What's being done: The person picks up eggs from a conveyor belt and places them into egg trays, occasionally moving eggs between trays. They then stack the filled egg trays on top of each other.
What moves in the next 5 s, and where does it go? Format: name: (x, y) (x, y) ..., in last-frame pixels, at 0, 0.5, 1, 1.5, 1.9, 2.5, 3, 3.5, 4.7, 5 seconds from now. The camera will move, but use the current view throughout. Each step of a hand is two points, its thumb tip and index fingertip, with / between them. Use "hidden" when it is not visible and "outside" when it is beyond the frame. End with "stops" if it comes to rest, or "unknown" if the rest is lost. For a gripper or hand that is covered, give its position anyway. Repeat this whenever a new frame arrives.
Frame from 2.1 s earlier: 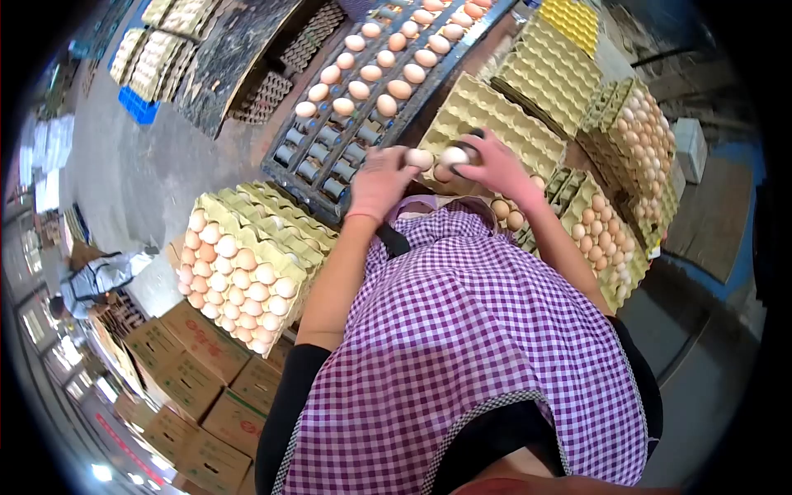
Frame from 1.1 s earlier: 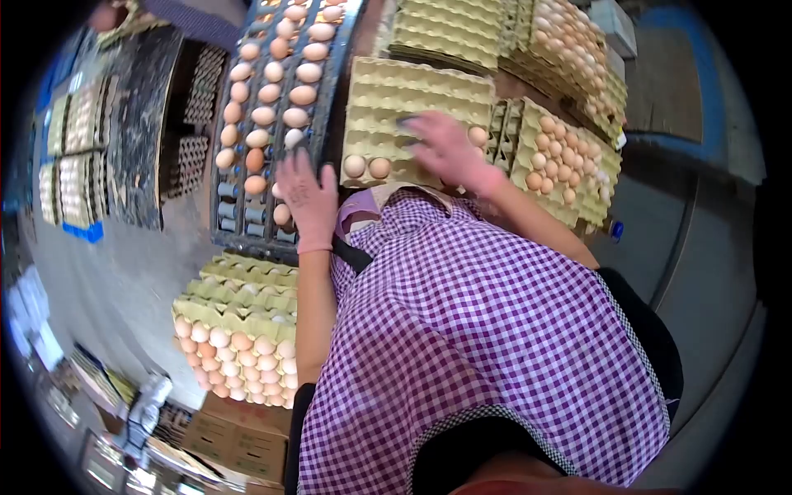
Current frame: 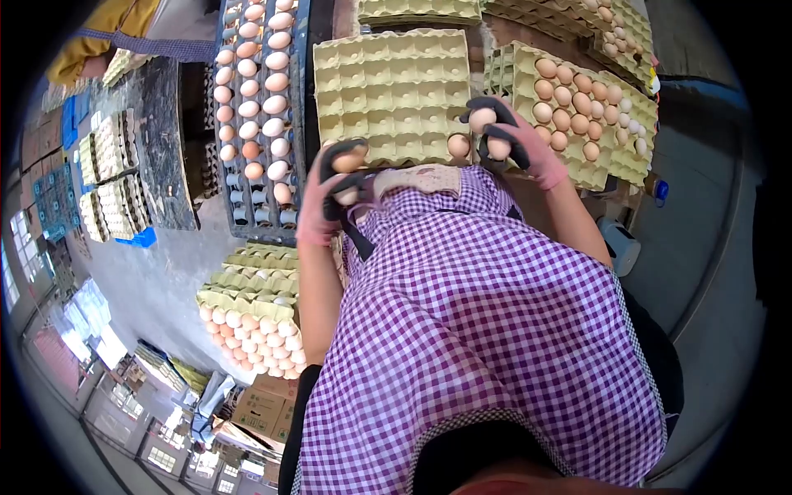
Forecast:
green cardboard egg tray: (394, 99) (394, 99) (394, 99) (394, 99) (394, 99) (394, 99) (385, 95) (395, 87) outside (407, 2)
pair of brown eggs: (348, 177) (326, 145) (273, 198) hidden hidden hidden hidden hidden hidden hidden
pair of brown eggs: (490, 134) (449, 135) (249, 197) hidden hidden hidden hidden hidden hidden hidden
brown egg: (459, 146) (459, 146) (459, 146) (459, 146) (360, 144) (353, 149) (218, 167) hidden hidden hidden
left hand: (352, 170)/(351, 142) (314, 164)/(298, 146) (261, 210)/(252, 211) (228, 189)/(217, 184) (219, 144)/(204, 145) (357, 171)/(334, 150) (227, 157)/(212, 165) (331, 108)/(309, 97) (317, 129)/(302, 117) (305, 103)/(292, 94)
right hand: (491, 121)/(472, 105) (449, 146)/(443, 119) (252, 205)/(239, 192) (229, 167)/(215, 167) (328, 138)/(311, 118) (354, 160)/(349, 134) (406, 149)/(402, 109) (413, 146)/(411, 109) outside (356, 53)/(354, 39)

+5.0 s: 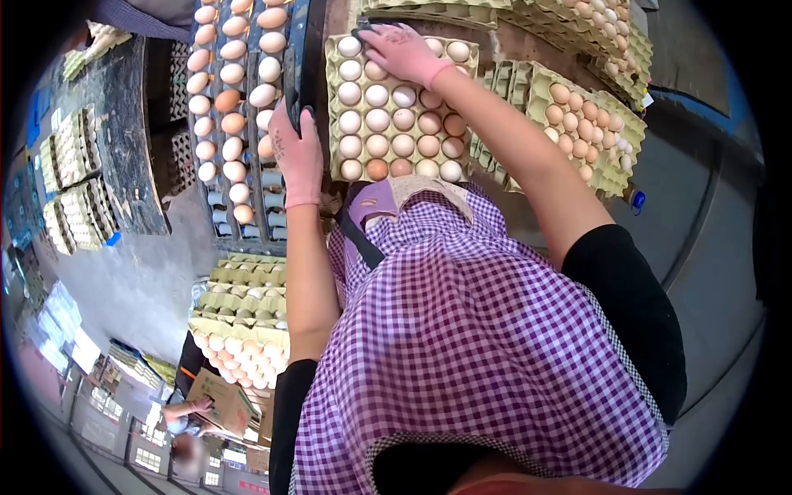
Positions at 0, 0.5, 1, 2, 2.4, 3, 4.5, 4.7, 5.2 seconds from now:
pair of pale eggs: hidden hidden (362, 131) (492, 106) (546, 80) (529, 141) hidden hidden hidden
pair of pale eggs: hidden hidden (405, 132) (553, 148) (572, 152) (571, 163) hidden hidden hidden
pair of pale eggs: hidden hidden hidden hidden hidden hidden (412, 70) (421, 66) (552, 190)
pair of pale eggs: hidden hidden hidden hidden hidden hidden (463, 65) (457, 60) (576, 195)
left hand: (310, 113)/(293, 100) (367, 145)/(356, 126) (377, 157)/(376, 140) (512, 116)/(507, 104) (573, 98)/(569, 82) (473, 52)/(471, 29) (421, 59)/(423, 60) (432, 80)/(436, 59) (546, 199)/(556, 174)
right hand: (366, 53)/(363, 35) (458, 73)/(459, 66) (412, 148)/(415, 135) (546, 162)/(561, 143) (558, 156)/(573, 144) (574, 160)/(587, 154) (485, 56)/(485, 34) (457, 56)/(451, 39) (573, 207)/(586, 195)

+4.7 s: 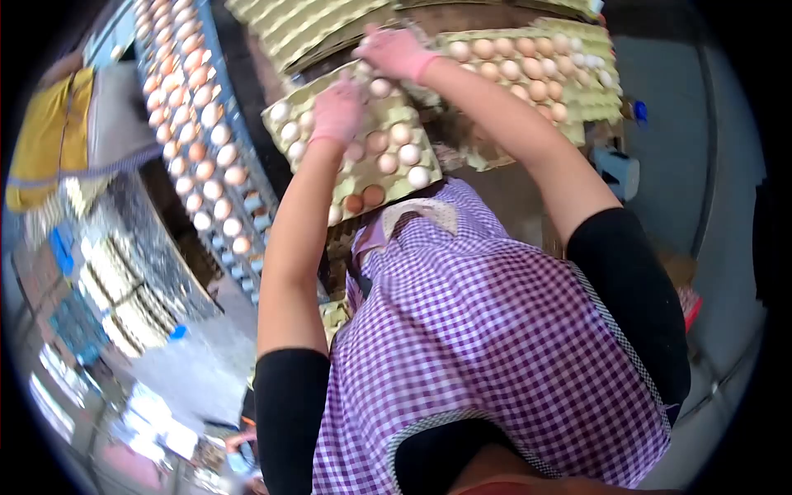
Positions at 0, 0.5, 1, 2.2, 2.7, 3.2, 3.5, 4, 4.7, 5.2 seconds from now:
pair of pale eggs: (346, 97) (516, 152) (521, 149) (438, 174) (355, 176) hidden hidden hidden hidden hidden
pair of pale eggs: (371, 74) (551, 143) (538, 139) (508, 142) hidden hidden hidden hidden hidden hidden
pair of pale eggs: hidden hidden hidden hidden (298, 170) (305, 157) (279, 193) (315, 176) (282, 165) (503, 132)
pair of brown eggs: hidden hidden hidden hidden (305, 126) (335, 108) (384, 104) (402, 144) (314, 156) (581, 91)
left hand: (362, 103)/(357, 83) (514, 164)/(512, 133) (522, 161)/(525, 139) (426, 170)/(434, 148) (374, 180)/(355, 163) (317, 160)/(299, 150) (267, 203)/(269, 185) (320, 176)/(306, 162) (260, 166)/(282, 141) (514, 145)/(504, 120)
right hand: (369, 71)/(357, 59) (552, 157)/(563, 137) (541, 155)/(553, 133) (496, 160)/(500, 136) (313, 134)/(299, 114) (337, 120)/(335, 97) (376, 89)/(366, 93) (405, 141)/(391, 132) (319, 186)/(303, 173) (580, 97)/(592, 84)

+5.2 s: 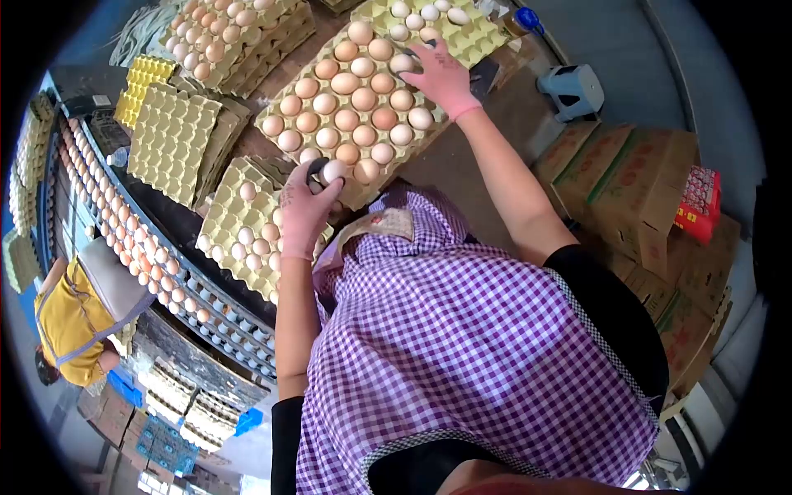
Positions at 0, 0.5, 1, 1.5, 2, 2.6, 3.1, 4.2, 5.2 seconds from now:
pair of pale eggs: (332, 172) (340, 190) (339, 187) hidden hidden hidden hidden hidden hidden
pair of brown eggs: (403, 63) (412, 78) hidden hidden hidden hidden hidden hidden hidden
pair of white eggs: hidden hidden hidden (233, 268) (231, 293) (229, 294) (230, 328) (230, 322) (230, 322)
pale egg: (247, 191) (247, 191) (247, 191) (247, 191) (242, 205) (221, 264) (189, 296) stops
pair of pale eggs: hidden hidden hidden hidden hidden hidden hidden (257, 258) (246, 292)
pair of brown eggs: hidden hidden hidden hidden hidden hidden hidden (259, 233) (278, 217)
left hand: (338, 181)/(323, 163) (355, 206)/(339, 188) (308, 218)/(305, 205) (249, 270)/(230, 262) (229, 289)/(222, 274) (237, 292)/(226, 289) (236, 325)/(229, 329) (215, 232)/(201, 226) (249, 290)/(242, 268)
right hand: (403, 70)/(412, 45) (432, 83)/(440, 63) (364, 46)/(365, 11) (254, 194)/(243, 173) (228, 196)/(232, 201) (225, 272)/(219, 254) (190, 299)/(177, 290) (254, 230)/(238, 211) (264, 210)/(264, 204)

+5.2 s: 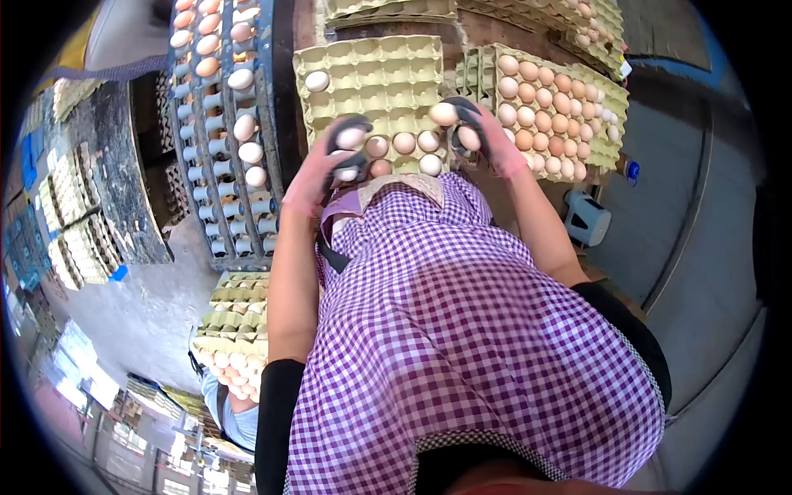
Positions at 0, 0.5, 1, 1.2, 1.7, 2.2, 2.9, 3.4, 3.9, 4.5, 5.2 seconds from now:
pair of pale eggs: (349, 151) (364, 137) (207, 141) (206, 149) hidden hidden hidden hidden hidden hidden hidden
pair of brown eggs: (455, 125) (404, 141) (202, 115) (197, 107) hidden hidden hidden hidden hidden hidden hidden
white egg: (317, 80) (317, 80) (317, 80) (317, 80) (317, 80) (317, 80) (319, 82) (314, 172) (323, 175) (252, 212) (259, 193)
cream egg: (333, 176) (333, 176) (333, 176) (333, 176) (333, 176) (333, 176) (333, 176) (333, 176) (333, 176) (262, 189) (258, 169)
brown egg: (380, 168) (380, 168) (380, 168) (380, 168) (380, 168) (380, 168) (380, 168) (380, 168) (383, 166) (253, 122) (253, 122)
left hand: (365, 154)/(366, 125) (378, 147)/(366, 133) (211, 144)/(196, 148) (220, 164)/(197, 168) (230, 116)/(203, 114) (228, 75)/(212, 61) (317, 96)/(326, 73) (317, 157)/(315, 147) (329, 187)/(324, 169) (258, 201)/(228, 195) (357, 188)/(351, 163)
right hand: (459, 109)/(446, 101) (420, 155)/(413, 134) (204, 118)/(196, 100) (186, 96)/(177, 79) (388, 59)/(388, 34) (431, 121)/(431, 101) (426, 151)/(433, 135) (422, 164)/(415, 135) (386, 184)/(377, 157) (231, 92)/(230, 76) (431, 181)/(426, 155)

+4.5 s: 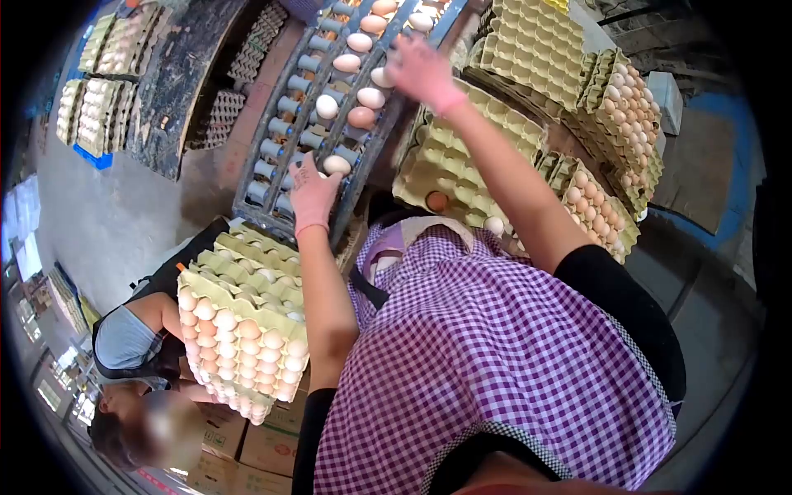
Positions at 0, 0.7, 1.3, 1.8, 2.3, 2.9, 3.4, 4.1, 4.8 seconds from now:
green cardboard egg tray: (468, 161) (468, 161) (468, 161) (475, 150) (572, 65) (549, 64) (532, 59) stops
white egg: (317, 181) (330, 167) stops
cream egg: (337, 166) (351, 138) stops
dark brown egg: (437, 200) (434, 201) (313, 192) (339, 173) stops
white egg: (494, 226) (490, 226) (404, 156) (368, 109) stops
pair of pale eggs: hidden hidden hidden hidden hidden (529, 137) (528, 137) (557, 154) (505, 114)
left hand: (339, 174)/(308, 151) (430, 215)/(437, 191) (323, 186)/(302, 182) (423, 173)/(405, 157) (531, 81)/(496, 37) (430, 168)/(425, 155) (466, 117)/(464, 94) (459, 95)/(467, 79) (475, 122)/(468, 104)
right hand: (388, 66)/(395, 52) (489, 239)/(497, 217) (403, 166)/(405, 138) (458, 198)/(468, 165) (562, 115)/(573, 78) (538, 92)/(545, 63) (513, 128)/(525, 116) (570, 141)/(557, 131) (500, 132)/(501, 118)

